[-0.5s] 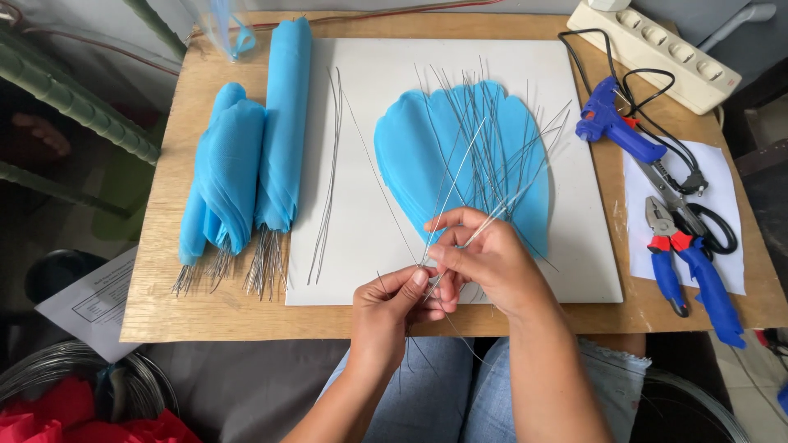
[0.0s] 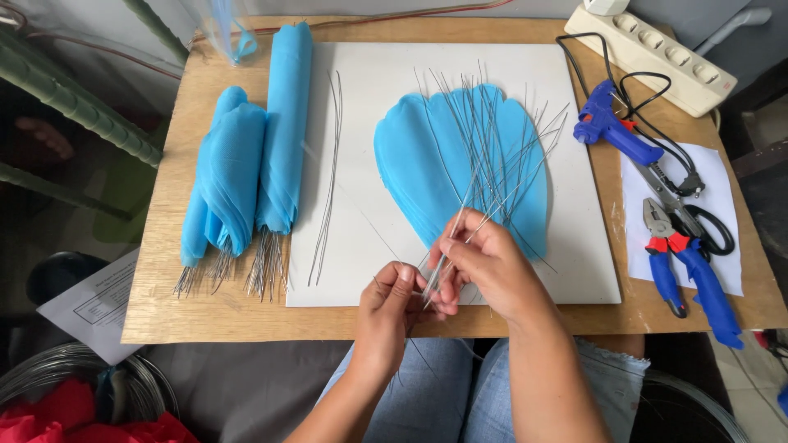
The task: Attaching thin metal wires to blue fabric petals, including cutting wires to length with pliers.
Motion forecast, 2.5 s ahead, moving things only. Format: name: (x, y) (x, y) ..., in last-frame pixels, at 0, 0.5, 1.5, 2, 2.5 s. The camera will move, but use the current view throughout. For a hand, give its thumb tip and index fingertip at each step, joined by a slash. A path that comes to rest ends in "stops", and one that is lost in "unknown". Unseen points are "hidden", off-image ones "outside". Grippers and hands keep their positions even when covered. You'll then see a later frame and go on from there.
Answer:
small bunch of thin metal wires: (448, 249) (479, 326) (522, 380) (491, 163) (474, 160)
left hand: (409, 267)/(421, 288) (472, 335)/(461, 342) outside (479, 327)/(480, 292) (437, 249)/(435, 224)
right hand: (437, 241)/(450, 248) (438, 343)/(428, 335) (512, 371)/(505, 405) (502, 124)/(480, 127) (447, 196)/(503, 152)

